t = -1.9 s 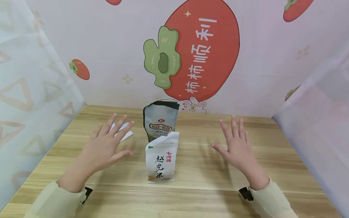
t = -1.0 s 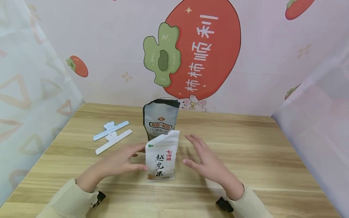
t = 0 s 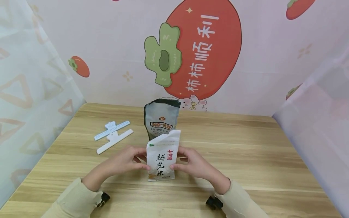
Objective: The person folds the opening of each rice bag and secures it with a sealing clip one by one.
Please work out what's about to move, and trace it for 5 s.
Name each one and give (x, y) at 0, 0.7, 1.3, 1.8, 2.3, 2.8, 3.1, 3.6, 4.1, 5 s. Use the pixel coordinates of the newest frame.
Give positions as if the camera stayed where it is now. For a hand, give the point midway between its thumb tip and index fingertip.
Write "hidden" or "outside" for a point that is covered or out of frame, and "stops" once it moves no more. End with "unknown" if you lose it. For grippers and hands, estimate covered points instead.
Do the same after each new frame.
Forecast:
white rice bag: (162, 157) (170, 158) (179, 159) (187, 159) (197, 159) (207, 158) stops
left hand: (152, 164) (159, 165) (170, 165) (178, 166) (186, 166) (197, 164) (198, 164) (201, 145) (209, 142) (208, 142)
right hand: (168, 161) (176, 162) (185, 163) (195, 163) (204, 164) (214, 163) (216, 162) (221, 141) (217, 139) (214, 139)

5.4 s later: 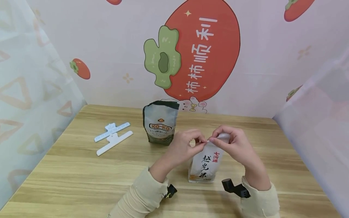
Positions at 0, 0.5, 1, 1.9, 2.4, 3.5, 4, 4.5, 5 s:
left hand: (206, 145) (204, 146) (201, 148) (199, 148) (206, 142) (208, 146) (209, 149) (207, 149) (204, 152)

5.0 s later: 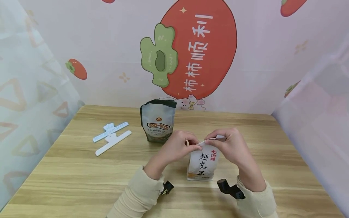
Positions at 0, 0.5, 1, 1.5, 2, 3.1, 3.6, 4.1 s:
left hand: (202, 150) (202, 150) (198, 151) (198, 151) (188, 153) (116, 133) (111, 136) (111, 138)

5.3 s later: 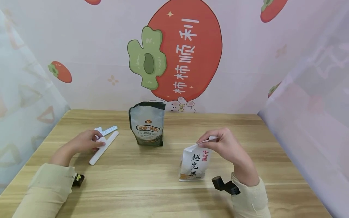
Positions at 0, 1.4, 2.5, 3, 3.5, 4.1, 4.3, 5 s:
white sealing clip: (104, 147) (106, 141) (128, 158) (148, 159) (161, 158) (169, 153) (171, 153) (174, 153)
left hand: (102, 143) (101, 139) (123, 158) (144, 160) (158, 158) (165, 155) (166, 155) (170, 157)

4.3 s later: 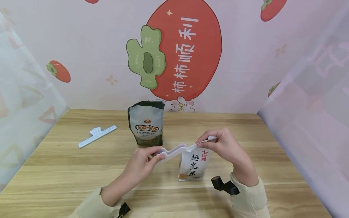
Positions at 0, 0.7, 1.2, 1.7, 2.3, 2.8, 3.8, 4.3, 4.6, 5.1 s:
white sealing clip: (170, 153) (173, 153) (177, 153) (179, 151) (181, 151) (183, 150) (190, 146) (194, 145) (195, 144) (204, 142)
left hand: (165, 155) (169, 157) (172, 157) (173, 156) (174, 155) (177, 154) (184, 150) (188, 148) (190, 148) (197, 144)
right hand: (198, 146) (198, 146) (197, 147) (201, 142) (209, 148) (209, 148) (208, 148) (208, 148) (207, 148) (205, 148)

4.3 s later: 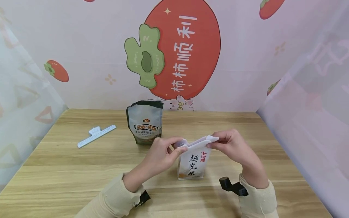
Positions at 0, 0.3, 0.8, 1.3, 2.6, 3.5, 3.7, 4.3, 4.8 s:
white rice bag: (193, 160) (193, 160) (193, 160) (192, 160) (193, 158) (193, 158) (193, 157) (196, 150) (198, 143)
white sealing clip: (193, 144) (194, 143) (203, 141) (204, 140) (199, 135) (199, 136) (199, 134) (203, 129) (205, 123)
left hand: (187, 147) (189, 147) (196, 143) (196, 142) (186, 150) (185, 164) (185, 163) (188, 155) (190, 146)
right hand: (207, 147) (206, 147) (204, 147) (204, 146) (201, 155) (198, 164) (198, 163) (201, 156) (202, 148)

